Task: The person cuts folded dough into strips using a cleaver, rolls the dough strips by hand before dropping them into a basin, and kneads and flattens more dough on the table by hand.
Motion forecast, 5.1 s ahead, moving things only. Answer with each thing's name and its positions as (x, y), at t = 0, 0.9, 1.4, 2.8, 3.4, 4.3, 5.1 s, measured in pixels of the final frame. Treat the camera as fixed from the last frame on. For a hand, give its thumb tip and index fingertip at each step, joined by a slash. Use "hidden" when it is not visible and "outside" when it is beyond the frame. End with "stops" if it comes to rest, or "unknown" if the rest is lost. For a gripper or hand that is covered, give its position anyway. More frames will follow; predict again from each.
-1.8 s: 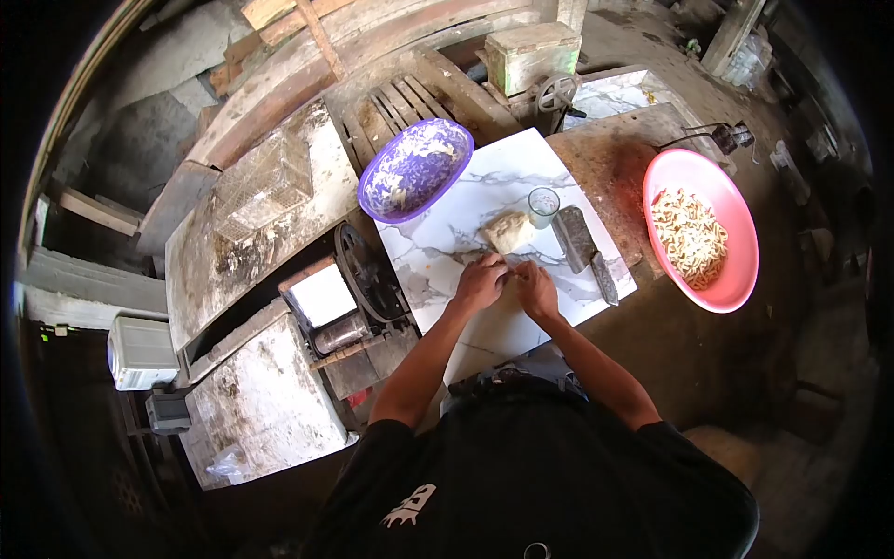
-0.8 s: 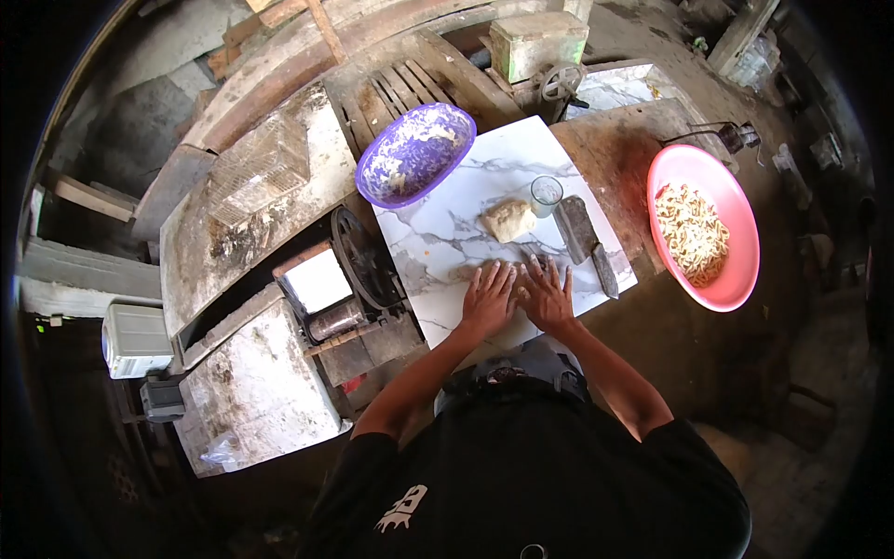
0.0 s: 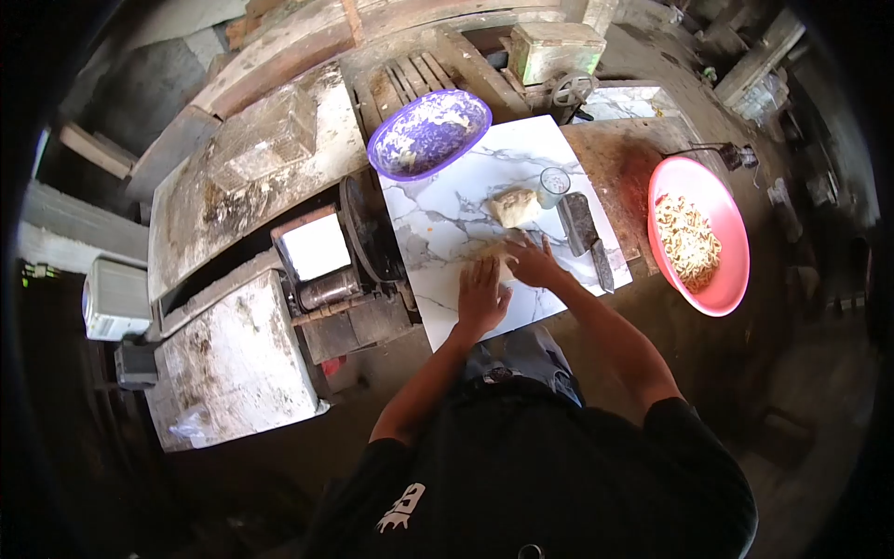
steel cleaver: (584, 238) (584, 236) (571, 271) (554, 274) (536, 266) (558, 280) (513, 259)
left hand: (507, 291)/(495, 260) (530, 285)/(517, 251) (522, 282)/(513, 257) (519, 282)/(511, 259) (517, 279)/(509, 259) stops
right hand: (509, 264)/(505, 244) (589, 260)/(603, 241) (593, 304)/(596, 291) (575, 301)/(577, 289) (556, 293)/(557, 280) (587, 310)/(588, 298) (537, 282)/(537, 272)

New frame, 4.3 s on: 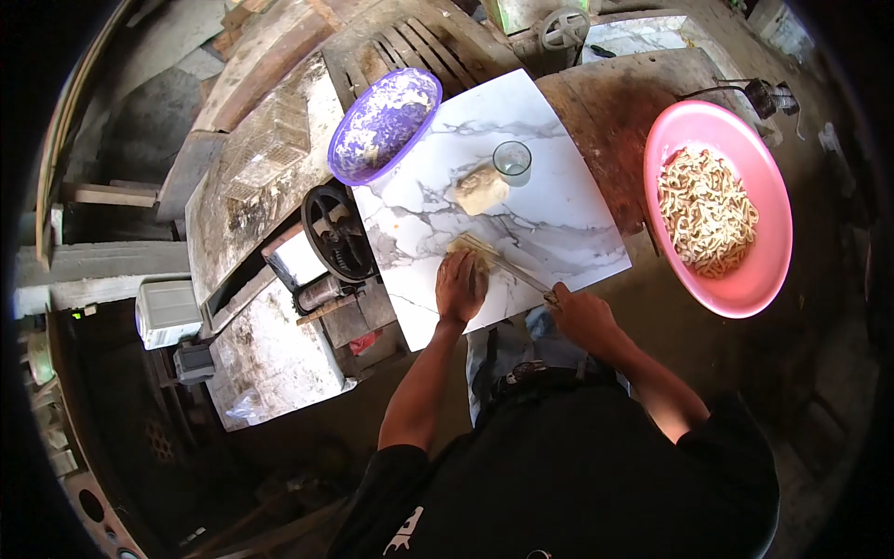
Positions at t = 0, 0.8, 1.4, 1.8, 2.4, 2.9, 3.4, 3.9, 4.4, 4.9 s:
steel cleaver: (522, 277) (470, 256) (519, 281) (475, 263) (525, 286) (471, 266) (492, 276) (510, 286) (463, 264) (525, 294)
left hand: (481, 273)/(475, 254) (480, 273)/(471, 259) (480, 274)/(471, 259) (481, 276)/(463, 257) (477, 274)/(468, 263) (471, 272)/(455, 259) (469, 273)/(456, 261) (458, 266)/(451, 260) (458, 267)/(451, 259) (475, 283)/(463, 269)
right hand: (558, 311)/(563, 295) (499, 280)/(501, 267) (552, 317)/(558, 301) (499, 288)/(505, 274) (556, 320)/(562, 303) (499, 295)/(505, 279) (518, 300)/(527, 288) (533, 314)/(542, 299) (484, 285)/(495, 273) (554, 323)/(565, 310)

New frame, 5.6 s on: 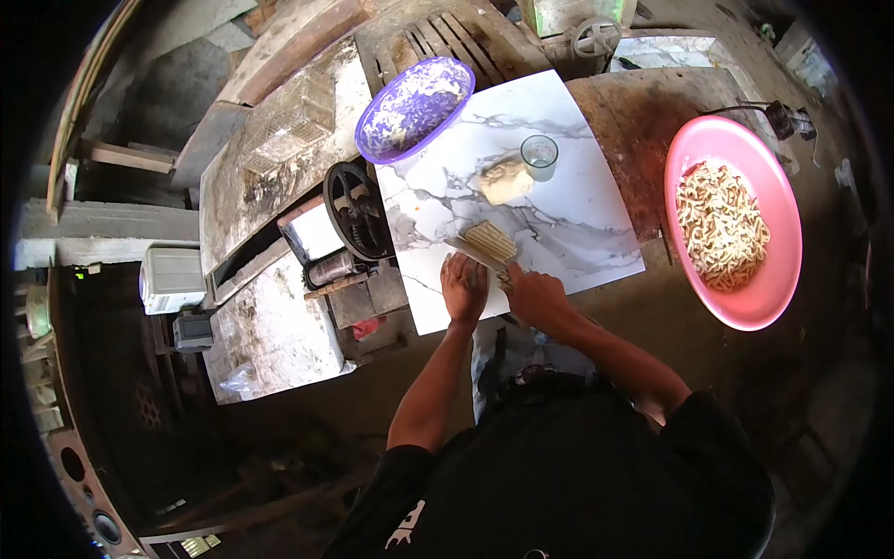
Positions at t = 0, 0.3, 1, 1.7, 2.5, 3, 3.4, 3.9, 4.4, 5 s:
steel cleaver: (485, 260) (489, 262) (503, 275) (522, 287) (486, 269) (543, 289) (574, 248) (570, 230) stops
left hand: (481, 266)/(477, 257) (481, 266)/(477, 260) (482, 270)/(479, 265) (482, 270)/(479, 264) (478, 272)/(474, 265) (479, 266)/(466, 257) (474, 258)/(468, 255) (464, 269)/(468, 270) (443, 271)/(460, 269) (506, 248)/(519, 249)
right hand: (508, 287)/(517, 279) (513, 290)/(520, 277) (527, 305)/(537, 297) (551, 319)/(560, 311) (510, 296)/(519, 285) (577, 328)/(586, 313) (595, 273)/(605, 268) (593, 248)/(597, 224) (589, 240)/(590, 221) (528, 258)/(530, 246)

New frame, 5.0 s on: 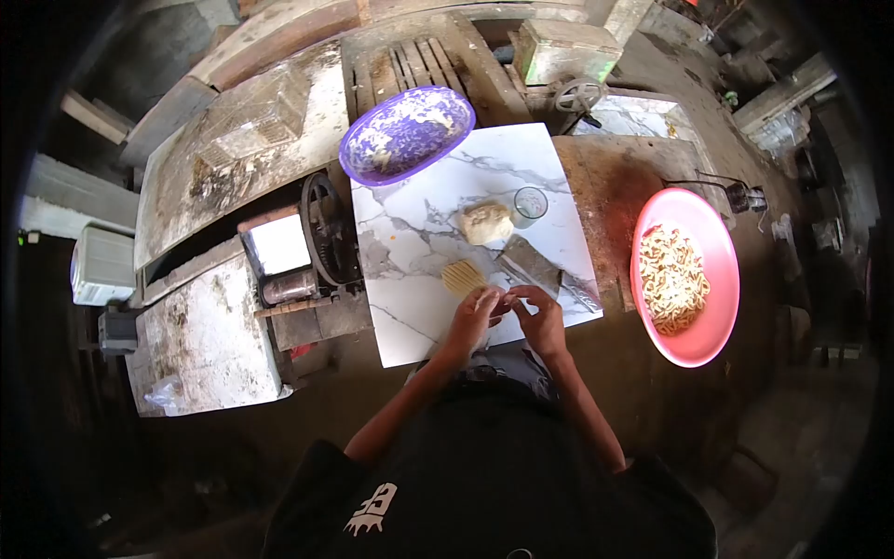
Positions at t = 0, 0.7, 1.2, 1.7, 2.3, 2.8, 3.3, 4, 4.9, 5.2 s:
left hand: (493, 291)/(502, 292) (465, 263)/(463, 262) (474, 257)/(470, 256) (543, 276)/(541, 266) (460, 262)/(456, 259) (500, 265)/(498, 265) (452, 264)/(455, 255) (488, 273)/(481, 274) (454, 266)/(449, 261) (462, 266)/(455, 265)
right hand: (513, 302)/(515, 291) (677, 278)/(683, 266) (648, 254)/(648, 241) (566, 299)/(561, 278) (672, 271)/(677, 261) (535, 278)/(531, 260) (669, 278)/(668, 258) (563, 285)/(561, 265) (660, 278)/(664, 267) (592, 288)/(596, 269)

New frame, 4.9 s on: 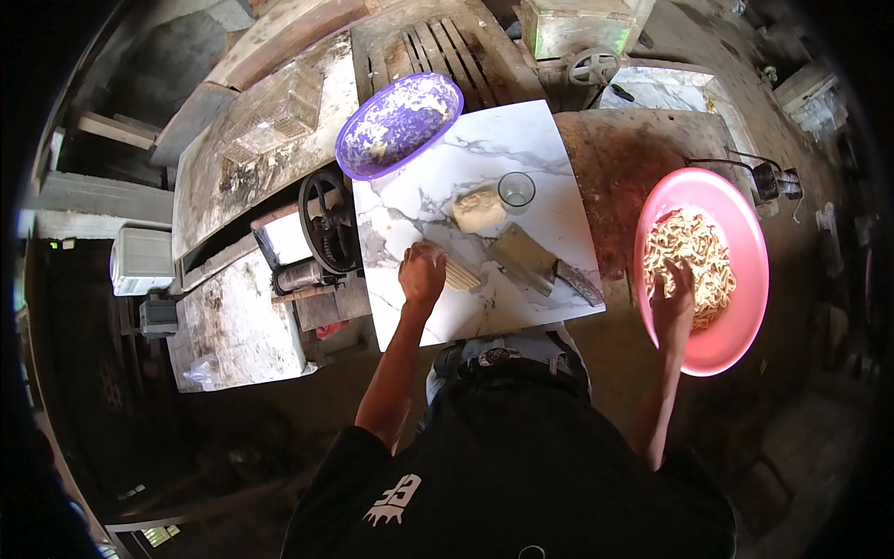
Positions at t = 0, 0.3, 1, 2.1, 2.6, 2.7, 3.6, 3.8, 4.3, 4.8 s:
small bunch of dough strips: hidden hidden hidden hidden hidden hidden hidden (441, 266) (486, 263) (494, 259)
left hand: (443, 256)/(439, 251) (449, 256)/(444, 255) (432, 255)/(430, 247) (465, 271)/(460, 260) (476, 260)/(474, 252) (440, 254)/(438, 246) (434, 259)/(432, 266) (443, 258)/(444, 260) (479, 272)/(485, 262) (490, 266)/(496, 269)
right hand: (663, 275)/(669, 261) (576, 284)/(581, 263) (679, 281)/(686, 256) (566, 299)/(567, 274) (586, 286)/(580, 274) (633, 278)/(627, 262) (465, 264)/(461, 246) (445, 273)/(443, 257) (486, 256)/(484, 248) (568, 282)/(567, 263)

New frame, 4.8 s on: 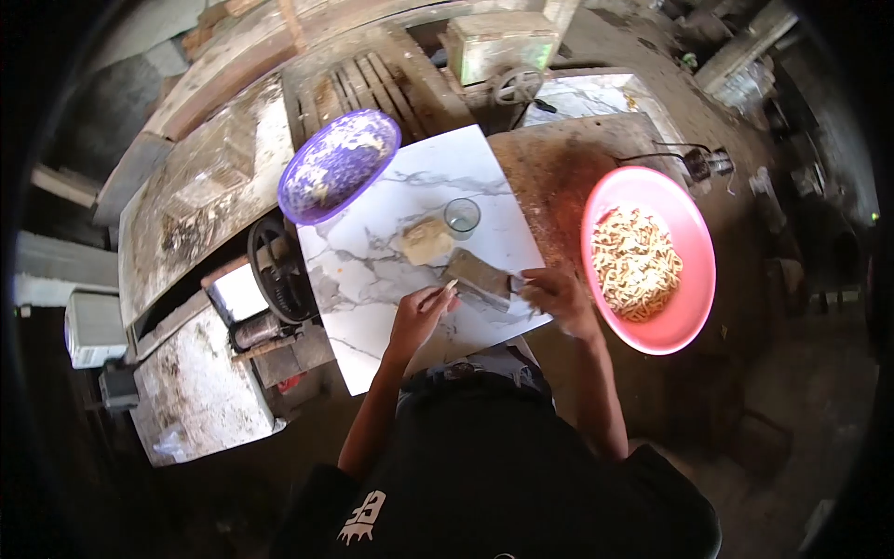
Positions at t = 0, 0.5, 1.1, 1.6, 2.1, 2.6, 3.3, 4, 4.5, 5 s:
small bunch of dough strips: (451, 285) (556, 299) (650, 263) (639, 253) hidden hidden hidden hidden hidden hidden
small bunch of dough strips: hidden hidden hidden hidden (416, 310) (549, 310) (570, 284) (576, 297) (636, 267) (625, 264)
left hand: (450, 292)/(455, 295) (554, 311)/(553, 306) (501, 285)/(495, 277) (398, 303)/(390, 300) (416, 303)/(404, 298) (546, 305)/(541, 297) (571, 302)/(561, 292) (573, 300)/(576, 298) (644, 269)/(631, 257) (626, 265)/(626, 255)
right hand: (527, 294)/(523, 276) (624, 279)/(623, 266) (643, 262)/(643, 249) (637, 252)/(636, 241) (618, 259)/(613, 245) (554, 317)/(540, 298) (576, 288)/(564, 284) (613, 272)/(603, 265) (663, 248)/(663, 242) (665, 264)/(661, 262)

